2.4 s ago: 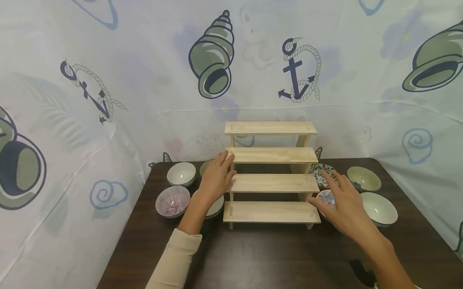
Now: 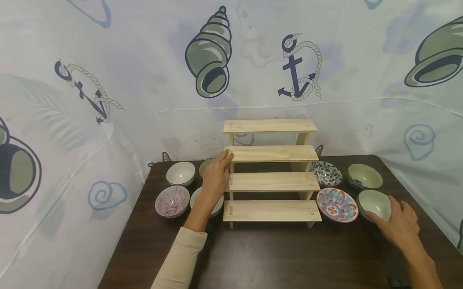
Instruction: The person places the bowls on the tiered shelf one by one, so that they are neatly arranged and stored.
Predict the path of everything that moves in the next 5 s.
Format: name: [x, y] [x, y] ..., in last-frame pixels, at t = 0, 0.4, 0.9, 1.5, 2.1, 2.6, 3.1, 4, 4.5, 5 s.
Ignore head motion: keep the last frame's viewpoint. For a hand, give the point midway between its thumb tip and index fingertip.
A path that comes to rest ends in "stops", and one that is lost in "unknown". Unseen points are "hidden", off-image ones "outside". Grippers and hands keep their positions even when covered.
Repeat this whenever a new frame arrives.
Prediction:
white bowl with dark rim: [376, 206] [376, 207] [376, 206] [381, 205] [378, 196] [373, 190] [362, 182] [340, 171] [326, 166] [310, 160]
right hand: [373, 201] [371, 203] [368, 203] [377, 203] [373, 193] [365, 186] [355, 178] [333, 167] [317, 163] [302, 158]

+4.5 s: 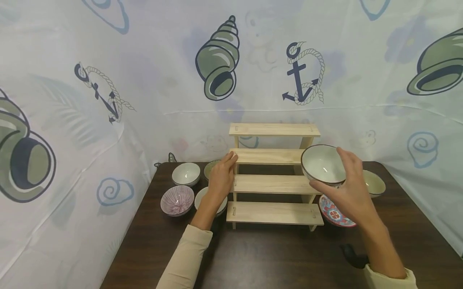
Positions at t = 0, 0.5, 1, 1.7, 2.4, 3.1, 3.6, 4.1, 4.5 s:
white bowl with dark rim: [324, 165] [308, 160] [298, 154] [286, 144] [276, 136] [270, 129] [267, 125] [264, 122] [262, 119]
right hand: [318, 165] [303, 159] [292, 152] [280, 143] [273, 135] [265, 128] [262, 123] [260, 120] [258, 117]

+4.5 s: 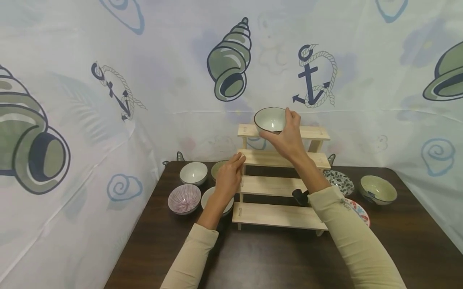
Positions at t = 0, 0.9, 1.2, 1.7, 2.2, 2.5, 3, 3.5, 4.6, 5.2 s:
white bowl with dark rim: [272, 121] [267, 117] [262, 118] stops
right hand: [268, 119] [262, 115] [258, 115] [255, 115] [256, 116] [260, 118] [267, 125] [273, 133] [289, 150] [297, 159]

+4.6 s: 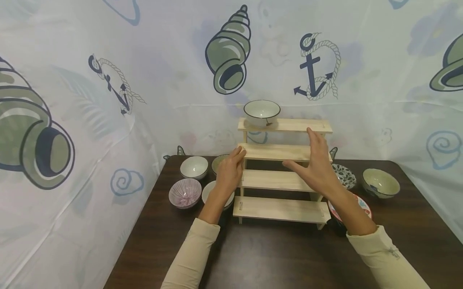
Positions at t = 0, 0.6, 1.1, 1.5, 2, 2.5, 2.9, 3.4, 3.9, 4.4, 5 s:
right hand: [290, 145] [297, 154] [308, 159] [318, 161] [331, 164] [342, 166] [349, 168] [360, 170] [365, 171] [372, 176] [378, 181]

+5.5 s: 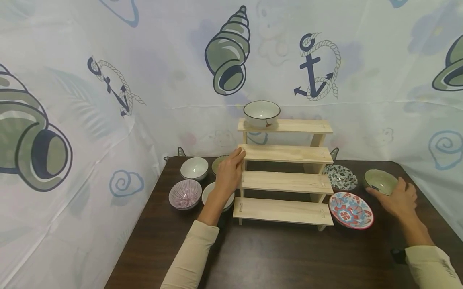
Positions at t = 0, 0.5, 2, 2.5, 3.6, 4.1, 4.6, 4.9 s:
olive green bowl with blue motif: [382, 183] [381, 182] [387, 180] [389, 172] [379, 159] [376, 156] [365, 150] [356, 150]
right hand: [380, 182] [377, 180] [383, 177] [386, 170] [375, 154] [372, 148] [363, 144] [355, 143]

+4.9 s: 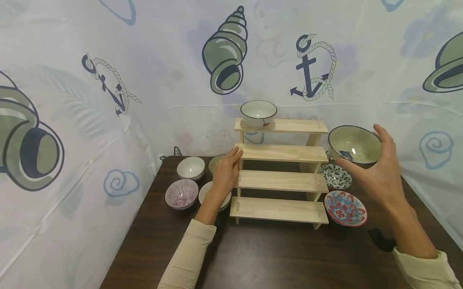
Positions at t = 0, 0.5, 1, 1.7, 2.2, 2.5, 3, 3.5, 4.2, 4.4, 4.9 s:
olive green bowl with blue motif: [354, 147] [347, 137] [337, 127] [325, 121] [320, 116] [318, 115] [312, 112] [306, 112] stops
right hand: [350, 142] [342, 132] [331, 122] [319, 115] [313, 111] [311, 110] [306, 106] [299, 106] [297, 108] [301, 108] [323, 116]

